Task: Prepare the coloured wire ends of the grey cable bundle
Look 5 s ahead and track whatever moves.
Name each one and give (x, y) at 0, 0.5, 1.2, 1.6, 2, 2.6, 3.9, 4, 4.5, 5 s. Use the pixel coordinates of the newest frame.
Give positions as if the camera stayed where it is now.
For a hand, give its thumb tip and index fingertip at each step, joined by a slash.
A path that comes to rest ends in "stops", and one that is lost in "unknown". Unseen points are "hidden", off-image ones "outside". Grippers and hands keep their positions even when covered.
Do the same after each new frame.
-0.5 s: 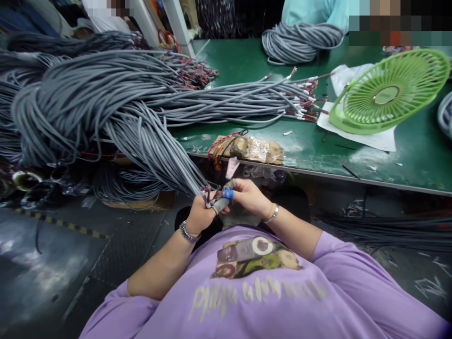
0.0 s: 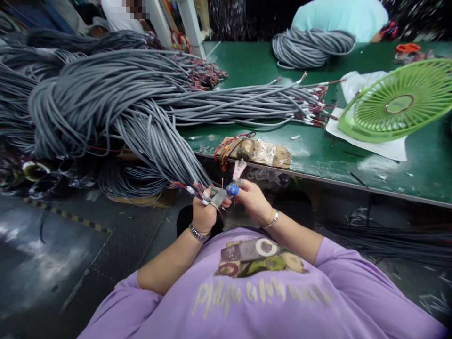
right hand: (228, 188)/(232, 192) (225, 186)/(230, 191) (225, 185)/(231, 191) (227, 187)/(231, 191) (225, 186)/(232, 191) (226, 188)/(231, 191) (227, 190)/(231, 193) (228, 192)/(231, 195) (230, 186)/(235, 192) (246, 165)/(235, 177)

